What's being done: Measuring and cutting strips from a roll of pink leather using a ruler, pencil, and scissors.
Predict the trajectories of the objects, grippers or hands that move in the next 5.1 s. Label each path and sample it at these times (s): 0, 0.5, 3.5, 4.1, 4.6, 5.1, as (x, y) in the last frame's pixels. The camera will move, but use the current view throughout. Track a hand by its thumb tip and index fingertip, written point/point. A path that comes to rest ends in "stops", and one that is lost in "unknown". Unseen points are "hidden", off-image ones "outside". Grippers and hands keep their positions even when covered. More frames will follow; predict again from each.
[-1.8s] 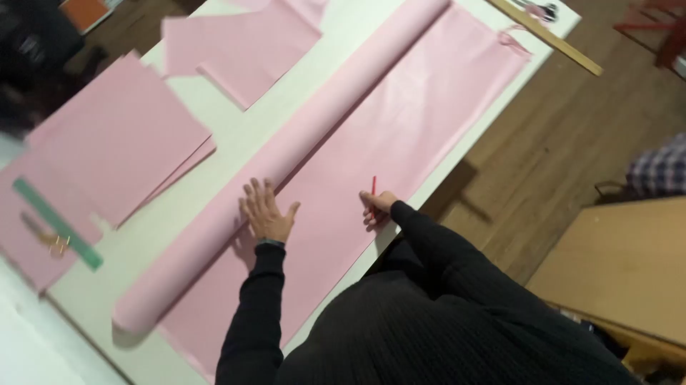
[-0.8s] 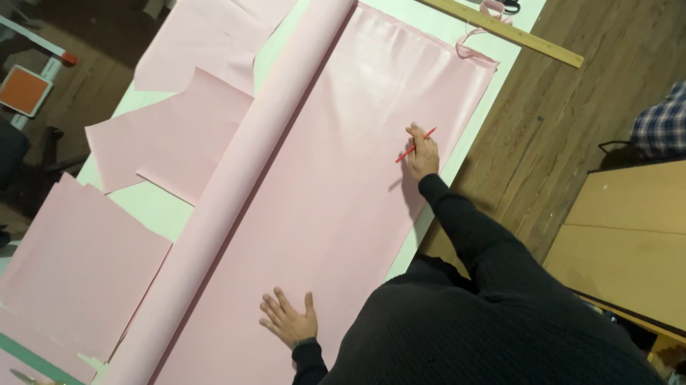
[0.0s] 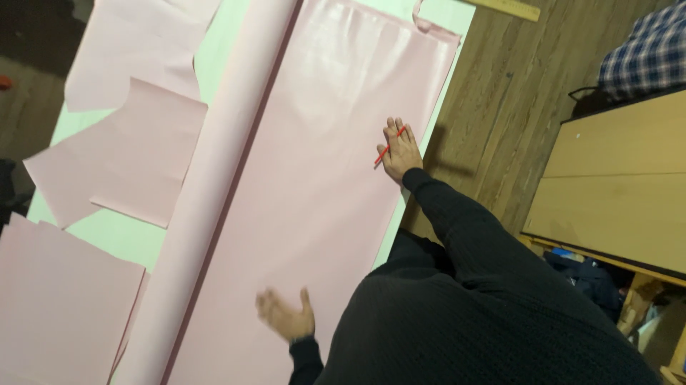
red pencil: (389, 148) (392, 146) (375, 267) (372, 281) (353, 360) outside
left hand: (305, 288)/(265, 288) (319, 163)/(282, 142) unknown
right hand: (380, 145)/(387, 126) (382, 145)/(388, 128) (363, 273)/(366, 263) (361, 289)/(363, 275) (342, 362)/(339, 373) outside

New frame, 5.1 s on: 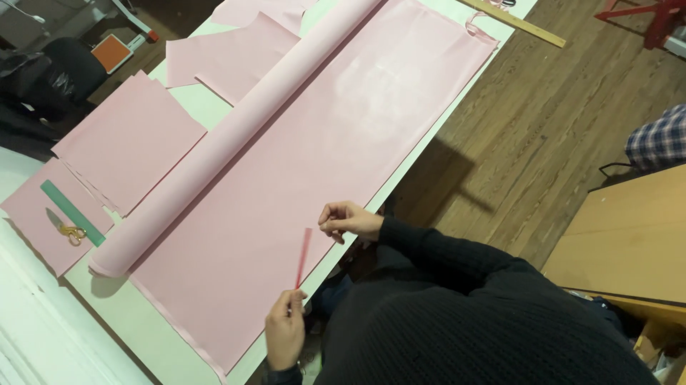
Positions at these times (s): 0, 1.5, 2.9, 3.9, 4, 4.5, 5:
red pencil: (302, 262) (305, 282) (264, 289) (244, 194) (249, 180) (408, 154) (431, 100)
left hand: (298, 291)/(304, 299) (311, 284)/(316, 285) (266, 300)/(267, 301) (247, 188)/(248, 187) (255, 176)/(256, 175) (414, 157)/(408, 164) (433, 96)/(435, 105)
right hand: (324, 225)/(323, 226) (266, 246)/(252, 228) (332, 208)/(339, 198) (445, 229)/(451, 228) (462, 231)/(468, 239) (470, 149)/(499, 148) (542, 127)/(563, 135)

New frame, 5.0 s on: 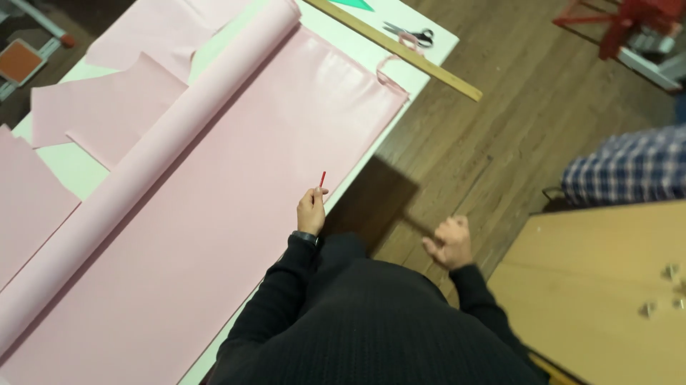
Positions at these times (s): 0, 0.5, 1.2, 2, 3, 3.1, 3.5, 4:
red pencil: (320, 186) (333, 109) (344, 22) stops
long wooden ruler: (381, 41) (381, 41) (348, 21) outside (368, 38) (331, 74) (307, 195) (245, 241)
left hand: (318, 187)/(325, 191) (338, 108)/(337, 106) (349, 83)/(339, 87) (379, 92)/(372, 94) (415, 26)/(405, 21) (386, 55)/(388, 56) (293, 206)/(291, 214) (240, 241)/(246, 239)
right hand: (422, 239)/(445, 245) (441, 139)/(459, 148) (439, 91)/(451, 79) (464, 11)/(473, 4) (468, 31)/(473, 22) (450, 54)/(458, 42) (428, 13)/(430, 7) (430, 47)/(439, 41)

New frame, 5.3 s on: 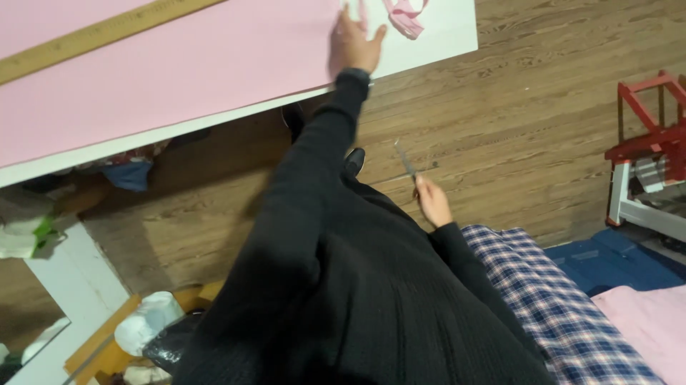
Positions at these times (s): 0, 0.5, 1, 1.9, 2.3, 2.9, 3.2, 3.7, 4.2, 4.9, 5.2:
black-handled scissors: (412, 173) (490, 168) (395, 131) (356, 102) (354, 99) (350, 94) (350, 86) (343, 68) (336, 46) (331, 7) outside
thin pink leather strip: (399, 17) (416, 73) (409, 87) (397, 108) (395, 110) (392, 108) (391, 105) (374, 84) (360, 65) (374, 128) (378, 144)
left hand: (385, 27)/(348, 2) (395, 99)/(385, 116) (392, 112)/(389, 104) (429, 128)/(424, 131) (428, 132)/(420, 137) (426, 136)/(419, 140) (424, 142)/(422, 146) (420, 163)/(421, 145) (414, 166)/(413, 156) (404, 166)/(411, 155) (404, 186)/(413, 175)
right hand: (420, 178)/(415, 182) (486, 186)/(487, 170) (400, 142)/(396, 157) (351, 122)/(354, 127) (349, 118)/(354, 125) (343, 113)/(356, 122) (342, 104)/(360, 114) (333, 86)/(353, 99) (326, 64)/(340, 78) (319, 27)/(336, 43) (317, 12)/(335, 27)

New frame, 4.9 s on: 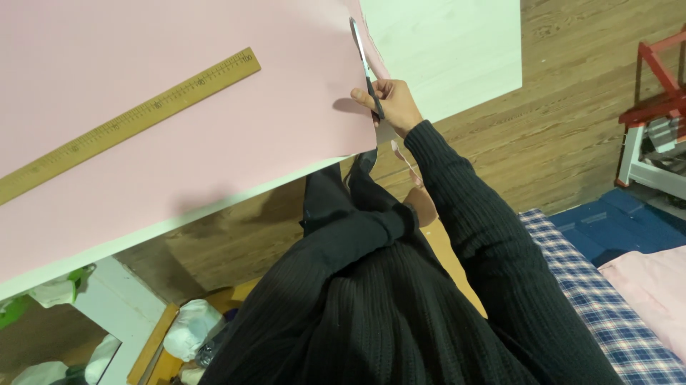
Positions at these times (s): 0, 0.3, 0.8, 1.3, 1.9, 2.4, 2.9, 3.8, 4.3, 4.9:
black-handled scissors: (367, 71) (362, 53) (354, 25) outside outside outside (456, 83) (528, 151) (513, 176) (532, 132)
thin pink leather strip: (402, 156) (402, 161) (405, 170) (404, 175) (396, 108) (396, 101) (399, 80) (472, 120) (462, 136) (412, 67)
left hand: (438, 197)/(444, 185) (434, 205)/(441, 192) (436, 214)/(434, 213) (435, 214)/(431, 212) (433, 214)/(438, 208) (432, 217)/(439, 212) (451, 214)/(451, 205) (376, 176)/(350, 148) (411, 155)/(393, 132) (388, 17)/(392, 11)
right hand: (353, 92)/(372, 104) (349, 75)/(370, 87) (341, 49)/(362, 63) (323, 12)/(346, 31) outside outside (422, 107)/(444, 101) (505, 167)/(507, 159) (496, 186)/(492, 182) (523, 153)/(526, 147)

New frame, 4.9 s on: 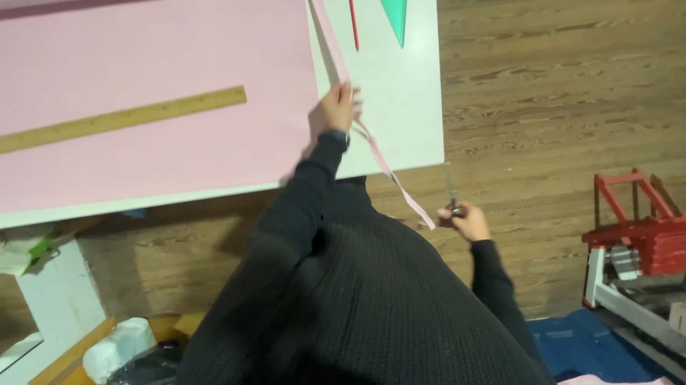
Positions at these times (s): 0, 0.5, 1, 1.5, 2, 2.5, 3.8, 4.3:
black-handled scissors: (452, 199) (410, 13) outside outside (408, 77) (373, 147) outside outside
thin pink leather strip: (362, 126) (341, 67) (351, 57) (370, 137) (402, 134) (344, 253) outside outside
left hand: (347, 87)/(352, 85) (355, 103)/(358, 100) (366, 97)/(368, 96) (377, 129)/(378, 127) (401, 143)/(401, 145) (335, 289)/(340, 281) outside outside
right hand: (443, 214)/(448, 211) (413, 25)/(420, 35) outside outside (432, 92)/(427, 77) (376, 177)/(372, 158) outside outside

